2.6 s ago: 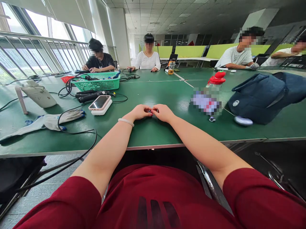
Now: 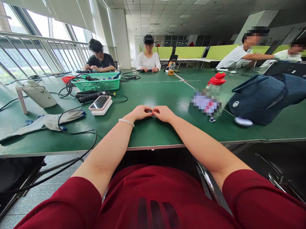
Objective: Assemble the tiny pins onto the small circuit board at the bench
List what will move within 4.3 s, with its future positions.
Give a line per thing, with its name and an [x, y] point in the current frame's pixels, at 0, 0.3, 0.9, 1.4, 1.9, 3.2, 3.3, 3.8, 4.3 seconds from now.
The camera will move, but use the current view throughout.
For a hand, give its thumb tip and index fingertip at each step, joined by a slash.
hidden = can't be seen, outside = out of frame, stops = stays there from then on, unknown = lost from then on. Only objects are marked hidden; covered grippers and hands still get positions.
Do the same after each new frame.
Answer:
left hand: [153, 115]/[153, 113] [153, 115]/[153, 113] [153, 115]/[153, 112] [150, 116]/[151, 111] [148, 117]/[150, 112] [145, 110]/[147, 110] [145, 110]/[147, 110] [145, 114]/[148, 109] [146, 114]/[148, 109]
right hand: [153, 113]/[154, 115] [153, 113]/[154, 115] [153, 113]/[153, 114] [156, 113]/[155, 114] [151, 116]/[151, 115] [148, 116]/[148, 117] stops

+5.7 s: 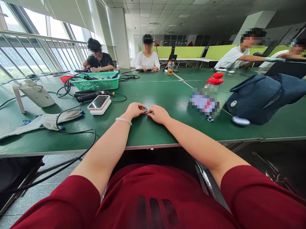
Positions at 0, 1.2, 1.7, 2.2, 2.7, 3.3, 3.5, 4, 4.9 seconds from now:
right hand: [147, 114]/[148, 115] [148, 115]/[150, 116] [150, 110]/[150, 113] [150, 110]/[150, 112] [155, 113]/[153, 114] [151, 112]/[152, 114] [151, 111]/[152, 113] [151, 110]/[152, 112] [151, 109]/[152, 109]

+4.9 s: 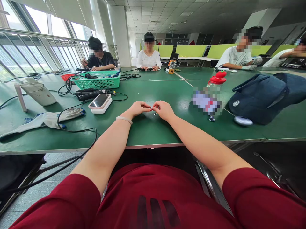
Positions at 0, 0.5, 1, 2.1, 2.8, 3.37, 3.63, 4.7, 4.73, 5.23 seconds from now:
right hand: [152, 108]/[153, 109] [152, 106]/[153, 110] [153, 113]/[155, 114] [153, 109]/[152, 111] [152, 109]/[151, 109] [149, 110]/[153, 112] [162, 95]/[162, 103] [154, 106]/[156, 113] [154, 107]/[156, 113] [151, 110]/[155, 115]

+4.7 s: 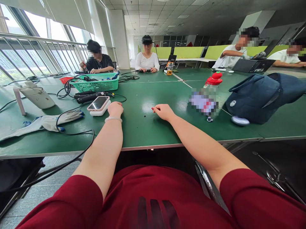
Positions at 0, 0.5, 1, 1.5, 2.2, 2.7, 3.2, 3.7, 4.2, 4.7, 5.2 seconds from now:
right hand: [152, 108]/[155, 114] [150, 112]/[153, 117] [151, 109]/[153, 113] [149, 119]/[150, 119] [151, 113]/[152, 111] [152, 110]/[153, 107] [151, 110]/[151, 107] [151, 110]/[152, 112] stops

